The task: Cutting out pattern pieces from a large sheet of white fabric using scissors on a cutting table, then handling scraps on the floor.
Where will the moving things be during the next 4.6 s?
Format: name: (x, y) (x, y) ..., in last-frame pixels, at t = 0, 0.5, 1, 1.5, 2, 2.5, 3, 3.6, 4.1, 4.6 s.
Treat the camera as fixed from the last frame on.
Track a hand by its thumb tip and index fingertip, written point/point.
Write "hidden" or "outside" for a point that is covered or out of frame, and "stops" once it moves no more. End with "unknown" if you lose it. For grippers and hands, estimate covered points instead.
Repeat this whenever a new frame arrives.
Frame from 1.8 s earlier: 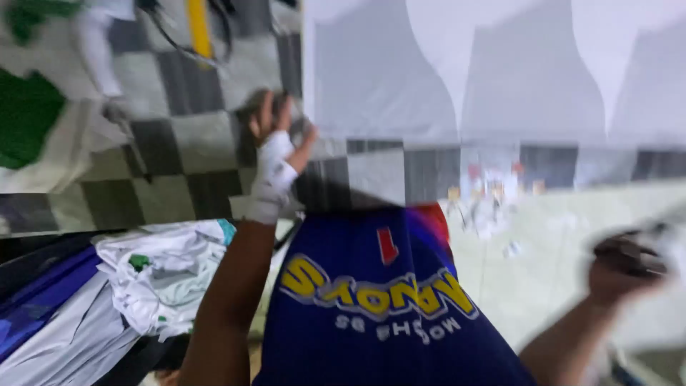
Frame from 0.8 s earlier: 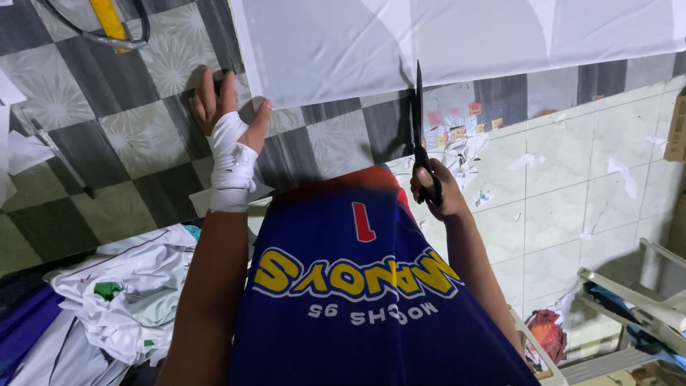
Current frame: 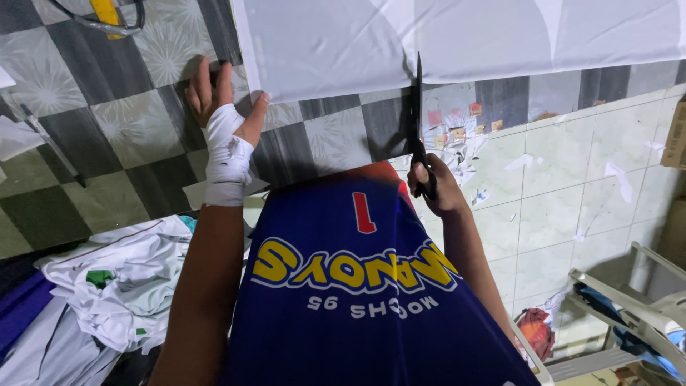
black scissors: (419, 139) (422, 142) (421, 138) (425, 138) (426, 137) (427, 131) (429, 127) (431, 116) (430, 104) (431, 90)
left hand: (265, 97)/(229, 66) (265, 99)/(230, 67) (266, 98)/(230, 68) (266, 99)/(229, 67) (263, 99)/(230, 70) (264, 100)/(230, 70) (264, 99)/(232, 70) (266, 102)/(231, 71) (266, 103)/(231, 72) (257, 102)/(210, 78)
right hand: (415, 165)/(416, 170) (419, 167)/(420, 172) (415, 162)/(422, 169) (420, 165)/(428, 171) (422, 168)/(429, 170) (428, 159)/(434, 169) (430, 157)/(442, 159) (432, 149)/(443, 150) (436, 137)/(442, 137) (443, 123)/(445, 126)

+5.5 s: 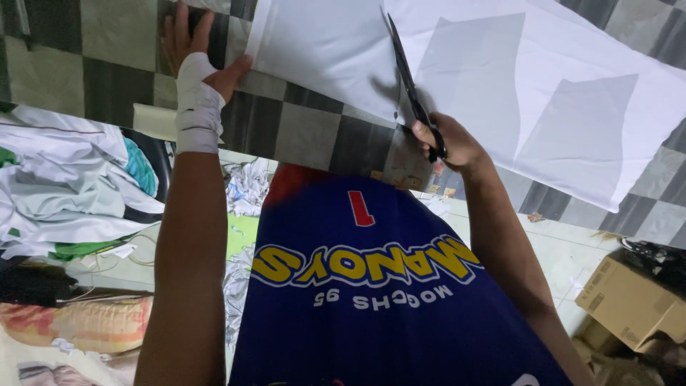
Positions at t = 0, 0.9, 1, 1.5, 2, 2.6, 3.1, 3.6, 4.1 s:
black scissors: (414, 96) (390, 75) (384, 76) (381, 57) (380, 32) (378, 18) outside (359, 31) (228, 152)
left hand: (251, 60)/(212, 13) (249, 60)/(209, 12) (250, 63)/(208, 13) (249, 63)/(208, 9) (247, 60)/(209, 8) (247, 59)/(206, 8) (247, 58)/(208, 11) (236, 71)/(234, 51) (244, 67)/(243, 55)
right hand: (414, 127)/(418, 137) (379, 92)/(388, 116) (370, 92)/(380, 112) (368, 73)/(376, 100) (369, 42)/(376, 76) (366, 25)/(372, 52) outside/(378, 37) (355, 62)/(352, 98) (203, 179)/(213, 195)

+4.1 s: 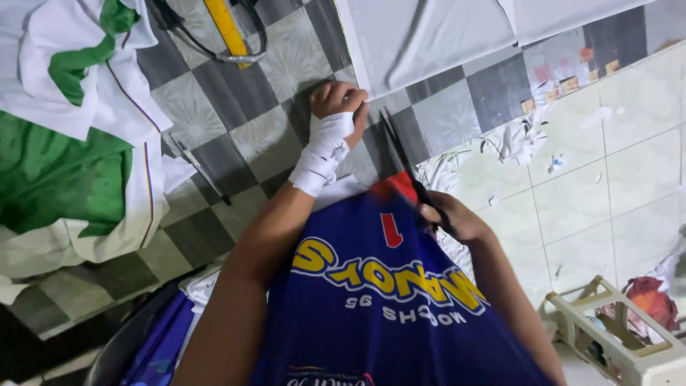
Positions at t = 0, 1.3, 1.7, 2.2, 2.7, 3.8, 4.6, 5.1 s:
black scissors: (412, 177) (385, 132) (378, 119) (373, 103) (371, 79) (364, 50) (539, 87) outside
left hand: (368, 105)/(367, 96) (367, 101)/(364, 102) (366, 102)/(365, 101) (364, 101)/(363, 103) (361, 103)/(363, 101) (366, 104)/(362, 104) (468, 55)/(461, 15) (473, 48)/(452, 13)
right hand: (416, 209)/(419, 218) (377, 160)/(391, 178) (371, 144)/(385, 163) (366, 125)/(378, 149) (361, 98)/(375, 126) (354, 69)/(371, 95) (562, 121)/(545, 132) outside

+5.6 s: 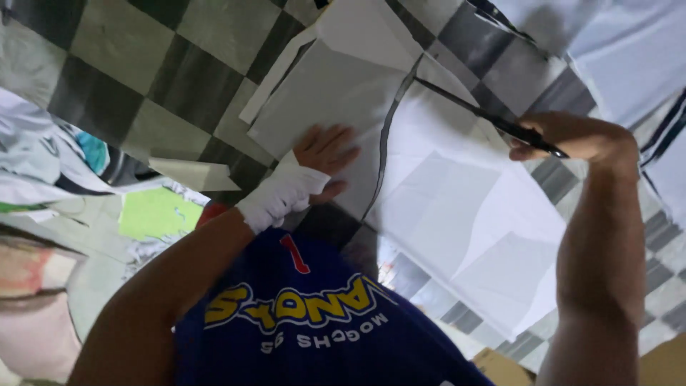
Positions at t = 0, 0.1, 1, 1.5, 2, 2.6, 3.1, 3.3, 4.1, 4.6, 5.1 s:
black scissors: (493, 120) (493, 114) (466, 87) (461, 85) (457, 87) (450, 85) (446, 83) (448, 83) (433, 78) (425, 74) (421, 77)
right hand: (512, 161)/(516, 151) (513, 153)/(513, 141) (494, 127)/(501, 113) (491, 123)/(504, 112) (482, 123)/(487, 114) (479, 122)/(488, 110) (477, 118)/(489, 106) (476, 118)/(492, 110) (459, 113)/(471, 102) (448, 108)/(470, 102) (442, 111)/(458, 104)

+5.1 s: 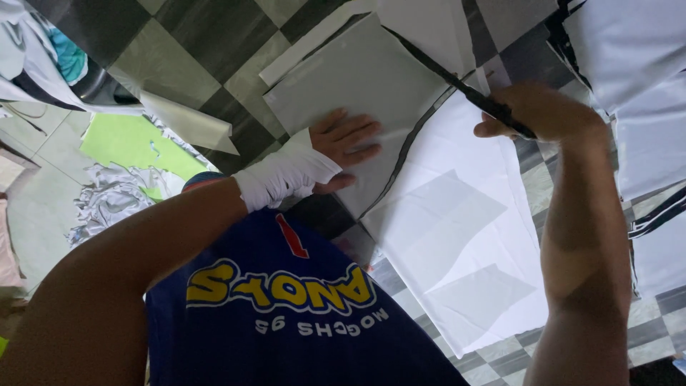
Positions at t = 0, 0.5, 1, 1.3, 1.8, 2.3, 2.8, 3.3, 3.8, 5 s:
black scissors: (466, 89) (464, 94) (455, 100) (432, 106) (413, 111) (389, 252) (312, 287) (319, 266) (315, 255) (317, 258)
light grey fabric pattern piece: (352, 94) (352, 94) (352, 94) (352, 94) (340, 97) (328, 90) (330, 100) stops
left hand: (351, 180)/(379, 147) (353, 180)/(381, 148) (354, 179)/(383, 146) (360, 180)/(384, 149) (357, 179)/(383, 149) (344, 187)/(365, 163) (352, 221)/(363, 221) (351, 214)/(361, 213) (363, 218)/(361, 222) (366, 218)/(363, 225)
right hand: (476, 133)/(494, 130) (472, 135)/(496, 137) (462, 141)/(472, 148) (424, 149)/(451, 160) (396, 138)/(423, 154) (364, 281)/(357, 277) (293, 313)/(282, 307) (297, 282)/(283, 276) (289, 263)/(280, 269) (289, 268)/(276, 274)

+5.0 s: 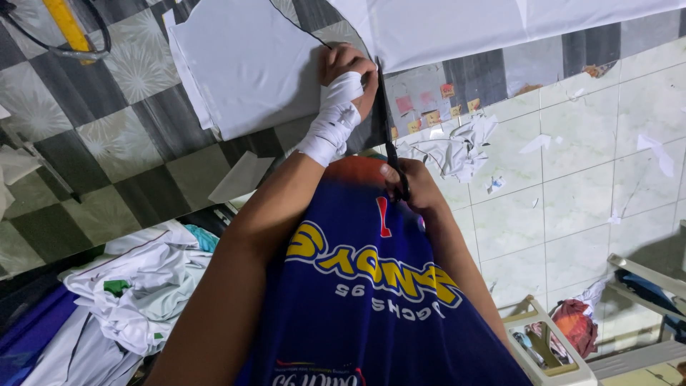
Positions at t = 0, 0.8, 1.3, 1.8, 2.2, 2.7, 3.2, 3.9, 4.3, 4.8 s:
black scissors: (389, 137) (386, 122) (384, 108) (382, 90) (380, 74) (379, 55) (376, 40) (439, 75) (548, 123) (553, 96)
left hand: (368, 71)/(370, 76) (364, 77)/(363, 83) (365, 79)/(365, 86) (368, 81)/(366, 86) (368, 84)/(366, 83) (380, 72)/(365, 78) (376, 75)/(369, 74) (379, 72)/(373, 69) (390, 59)/(386, 42) (396, 60)/(390, 39)
right hand: (380, 165)/(390, 183) (376, 147)/(387, 165) (373, 133)/(390, 153) (376, 113)/(389, 139) (372, 96)/(385, 125) (363, 72)/(374, 106) (363, 52)/(376, 83) (452, 106)/(457, 143) (555, 153)/(546, 166) (553, 124)/(549, 144)

